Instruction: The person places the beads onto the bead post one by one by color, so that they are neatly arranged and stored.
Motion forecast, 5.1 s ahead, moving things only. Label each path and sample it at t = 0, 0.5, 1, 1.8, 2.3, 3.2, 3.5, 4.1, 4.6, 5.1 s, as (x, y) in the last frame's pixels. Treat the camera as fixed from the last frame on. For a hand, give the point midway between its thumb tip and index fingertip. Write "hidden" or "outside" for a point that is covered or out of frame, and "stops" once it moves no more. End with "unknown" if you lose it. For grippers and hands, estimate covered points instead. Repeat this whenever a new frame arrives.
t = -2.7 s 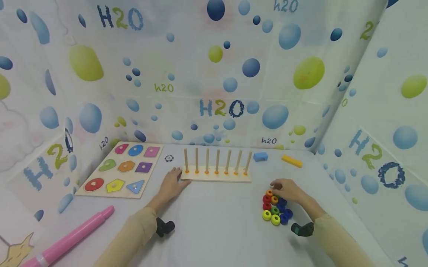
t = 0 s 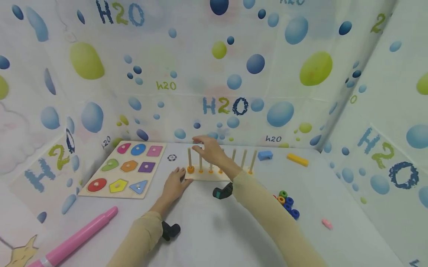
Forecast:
orange bead: (281, 200) hidden hidden (281, 200) (276, 188) (215, 150) (198, 146) (190, 147) (191, 166) (191, 166)
right hand: (187, 143) (232, 163) (269, 191) (273, 198) (267, 185) (208, 147) (190, 143) (181, 144) (194, 145) (237, 165)

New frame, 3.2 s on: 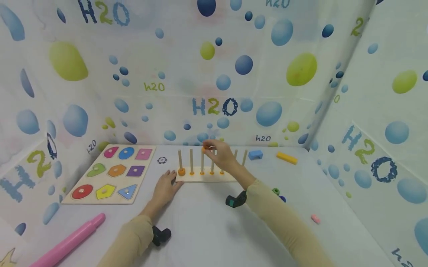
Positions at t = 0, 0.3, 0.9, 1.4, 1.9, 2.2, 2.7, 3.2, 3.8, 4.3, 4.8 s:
orange bead: (205, 151) (188, 148) (180, 149) (181, 168) stops
red bead: (263, 197) (263, 197) (263, 197) (263, 197) (263, 197) (263, 197) (264, 197) (262, 193) (239, 159) (201, 148) (192, 148)
right hand: (198, 148) (180, 145) (171, 146) (184, 146) (227, 166) (246, 181) (259, 194) (256, 191) (235, 158) (197, 146) (185, 146)

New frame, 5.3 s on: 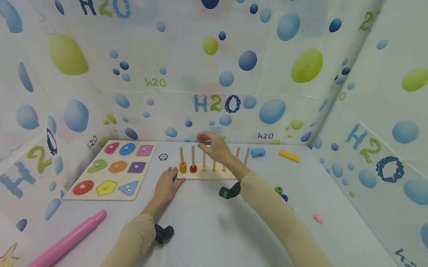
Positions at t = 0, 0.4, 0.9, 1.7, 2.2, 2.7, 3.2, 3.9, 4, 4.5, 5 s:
red bead: (265, 202) (265, 202) (265, 202) (265, 203) (260, 196) (234, 167) (198, 145) (193, 165) stops
right hand: (193, 141) (219, 153) (246, 185) (259, 201) (254, 193) (229, 165) (193, 144) (188, 143) (190, 143) (219, 159) (259, 173)

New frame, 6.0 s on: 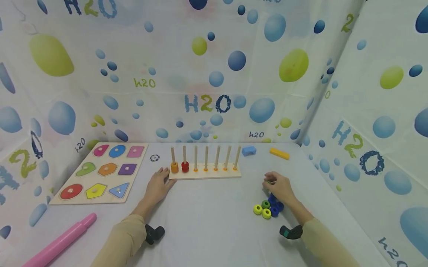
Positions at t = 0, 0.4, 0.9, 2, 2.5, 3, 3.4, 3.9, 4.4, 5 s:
green bead: (267, 183) (245, 164) (210, 143) (195, 169) stops
green bead: (265, 204) (265, 204) (265, 204) (265, 204) (265, 204) (265, 204) (265, 204) (262, 198) (249, 180) (213, 155)
right hand: (259, 179) (236, 164) (201, 143) (190, 142) (218, 162) (246, 189) (258, 201) (255, 197) (242, 179) (209, 154)

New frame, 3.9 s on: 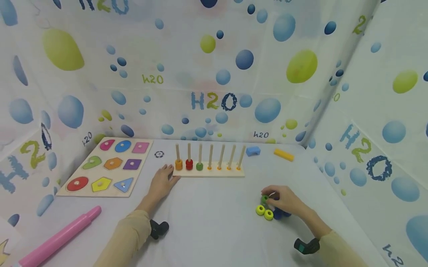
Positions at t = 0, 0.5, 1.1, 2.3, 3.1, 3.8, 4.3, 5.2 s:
green bead: (265, 199) (252, 180) (218, 154) (199, 163) stops
yellow bead: (269, 214) (269, 214) (269, 214) (269, 214) (269, 214) (268, 215) (269, 214) (221, 152)
right hand: (258, 197) (246, 178) (213, 153) (203, 143) (243, 188) (258, 212) (260, 208) (216, 149)

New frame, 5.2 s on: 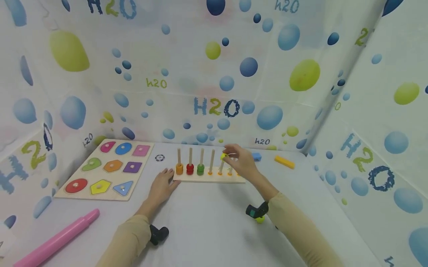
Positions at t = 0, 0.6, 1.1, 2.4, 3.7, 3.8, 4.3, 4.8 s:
yellow bead: (223, 156) (214, 147) (211, 172) stops
yellow bead: (260, 220) (260, 220) (260, 220) (261, 217) (220, 150) (216, 149) (211, 168) (211, 168)
right hand: (218, 153) (208, 145) (213, 146) (252, 215) (213, 148) (210, 147) (208, 145) (226, 146)

